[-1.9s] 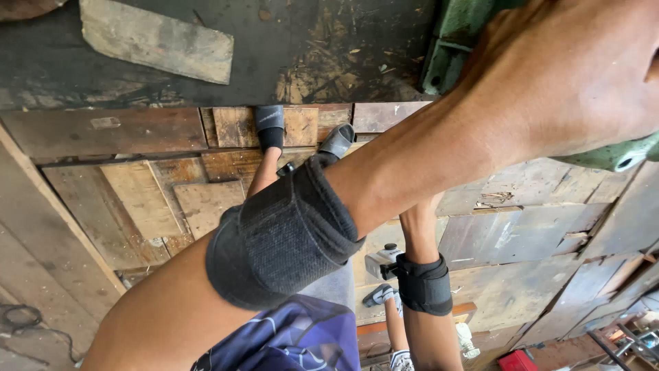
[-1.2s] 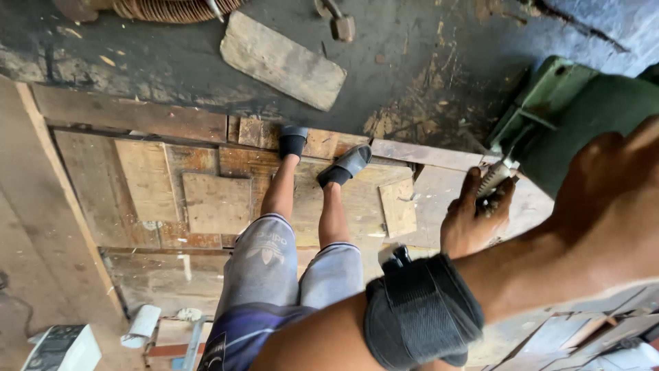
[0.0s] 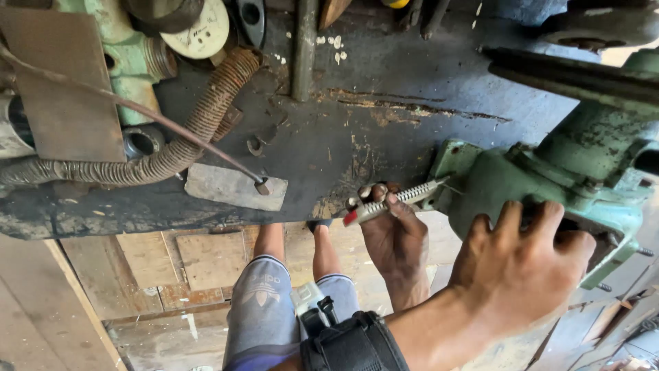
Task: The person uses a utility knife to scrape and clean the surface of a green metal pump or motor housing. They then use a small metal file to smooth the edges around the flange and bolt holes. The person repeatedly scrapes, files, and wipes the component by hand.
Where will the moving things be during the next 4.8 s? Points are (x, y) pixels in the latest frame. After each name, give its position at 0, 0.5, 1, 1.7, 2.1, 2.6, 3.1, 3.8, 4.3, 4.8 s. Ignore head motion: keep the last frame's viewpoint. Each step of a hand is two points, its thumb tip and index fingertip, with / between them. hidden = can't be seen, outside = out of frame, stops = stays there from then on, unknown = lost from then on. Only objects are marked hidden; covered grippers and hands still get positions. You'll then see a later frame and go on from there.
green metal pump housing with pulley wheel: (564, 170) (567, 191) (568, 195) (568, 186) (609, 217) outside (655, 240) (528, 210) (552, 213) (580, 218)
utility knife with red end: (393, 202) (394, 196) (383, 199) (383, 203) (380, 263) (472, 286) (617, 220) (584, 178) (602, 177) (614, 176)
left hand: (581, 251)/(559, 259) (568, 284)/(558, 278) (566, 287)/(550, 284) (577, 278)/(565, 273) (591, 281)/(577, 281) (599, 289)/(603, 278) outside/(599, 257) (527, 274)/(479, 246) (554, 272)/(501, 242) (585, 282)/(524, 248)
right hand: (402, 194)/(387, 188) (430, 170)/(407, 183) (425, 175)/(391, 181) (425, 172)/(385, 180) (365, 283)/(363, 271) (474, 299)/(477, 283) (607, 232)/(626, 204) (570, 168)/(574, 153) (593, 164)/(592, 161) (608, 164)/(603, 155)

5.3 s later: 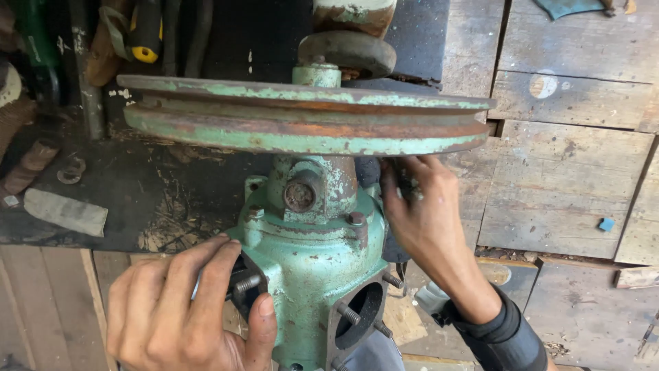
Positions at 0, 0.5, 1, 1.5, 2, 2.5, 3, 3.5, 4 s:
right hand: (386, 168)/(383, 157) (387, 165)/(388, 153) (391, 167)/(391, 151) (389, 168)/(388, 151) (385, 173)/(388, 157) (394, 162)/(393, 149) (385, 169)/(388, 152) (395, 168)/(398, 148) (402, 168)/(401, 149)

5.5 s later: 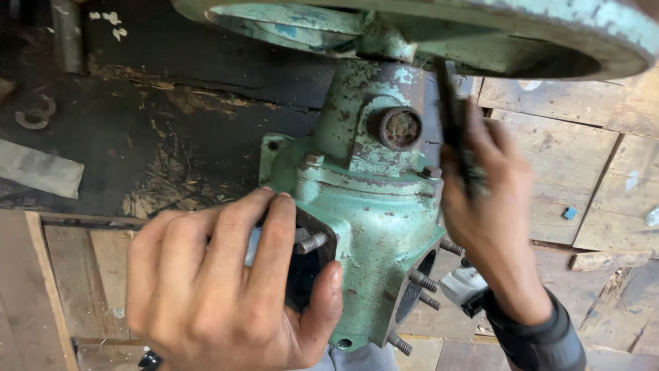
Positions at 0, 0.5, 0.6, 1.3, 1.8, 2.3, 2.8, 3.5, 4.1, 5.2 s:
green metal pump housing with pulley wheel: (366, 180) (356, 191) (352, 194) (345, 201) (377, 195) (406, 211) (358, 204) (323, 177) (361, 185) (373, 172)
utility knife with red end: (458, 134) (478, 163) (496, 190) (548, 246) (580, 267) (633, 288) outside (445, 276) outside (646, 162)
left hand: (333, 245)/(276, 193) (320, 261)/(270, 209) (321, 269)/(267, 213) (305, 266)/(259, 214) (322, 275)/(263, 217) (346, 291)/(277, 224) (338, 213)/(254, 203) (312, 178)/(236, 184) (387, 224)/(248, 186) (394, 208)/(257, 191)
right hand: (450, 153)/(468, 101) (474, 183)/(486, 127) (495, 209)/(517, 164) (577, 263)/(594, 195) (621, 222)/(638, 134) outside unknown

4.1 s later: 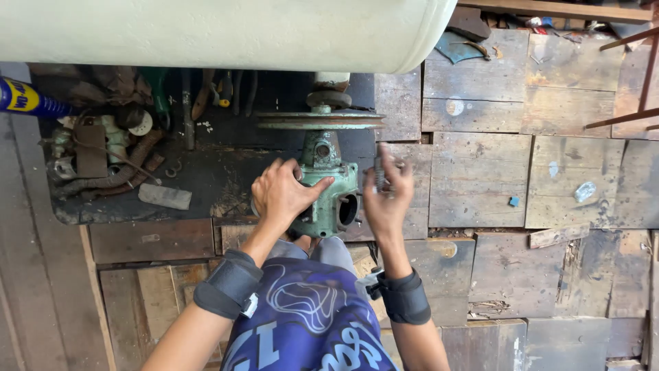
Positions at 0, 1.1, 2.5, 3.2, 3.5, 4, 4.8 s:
green metal pump housing with pulley wheel: (324, 173) (329, 171) (330, 169) (333, 166) (334, 166) (336, 164) (319, 169)
utility knife with red end: (379, 173) (372, 156) (390, 156) (397, 155) (396, 155) (397, 154) (344, 175)
left hand: (331, 181)/(296, 179) (335, 179)/(298, 181) (336, 177)/(300, 182) (338, 177)/(301, 181) (337, 176)/(301, 182) (339, 175)/(302, 179) (318, 177)/(296, 179)
right hand: (372, 171)/(383, 143) (371, 170)/(375, 132) (387, 159)/(390, 130) (391, 151)/(393, 129) (389, 150)/(392, 130) (389, 149)/(394, 128) (349, 151)/(343, 149)

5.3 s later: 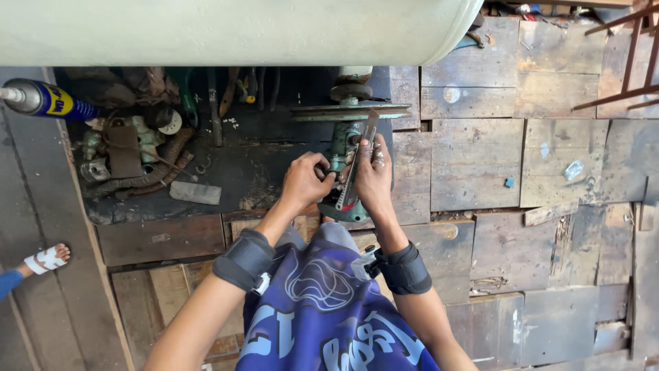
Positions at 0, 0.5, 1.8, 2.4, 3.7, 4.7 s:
green metal pump housing with pulley wheel: (348, 160) (343, 158) (335, 149) (338, 150) (333, 149) (327, 147)
utility knife with red end: (357, 165) (349, 162) (329, 159) (338, 162) (307, 156) (320, 157)
left hand: (334, 175)/(326, 170) (329, 175)/(329, 166) (313, 196)/(324, 162) (306, 203)/(324, 165) (306, 205)/(321, 170) (299, 202)/(314, 164)
right hand: (363, 141)/(356, 142) (352, 139)/(349, 145) (327, 136)/(329, 138) (338, 138)/(342, 135) (301, 135)/(306, 138) (312, 130)/(317, 127)

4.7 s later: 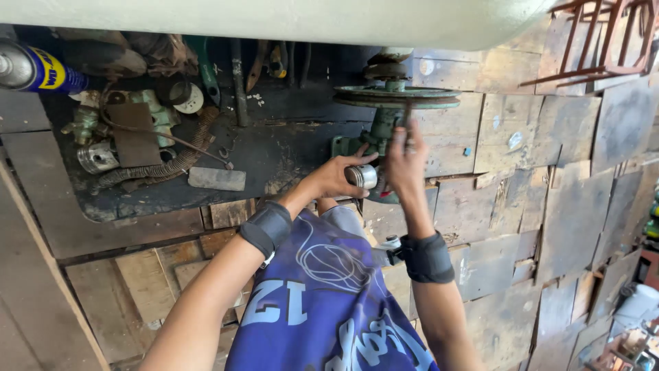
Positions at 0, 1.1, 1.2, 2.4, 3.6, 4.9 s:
green metal pump housing with pulley wheel: (387, 139) (395, 146) (395, 146) (390, 145) (372, 142) (398, 146)
utility knife with red end: (396, 153) (298, 165) (292, 157) (293, 143) stops
gray strip of sandpaper: (217, 178) (217, 178) (213, 174) (433, 121) (400, 97) (450, 104)
left hand: (364, 197)/(377, 157) (250, 193)/(248, 176) (241, 195)/(238, 174) (398, 176)/(394, 148) (375, 190)/(381, 151) (397, 188)/(402, 147)
right hand: (398, 127)/(397, 122) (296, 177)/(303, 151) (290, 173)/(299, 147) (424, 142)/(452, 115) (417, 121)/(424, 81) (462, 119)/(479, 94)

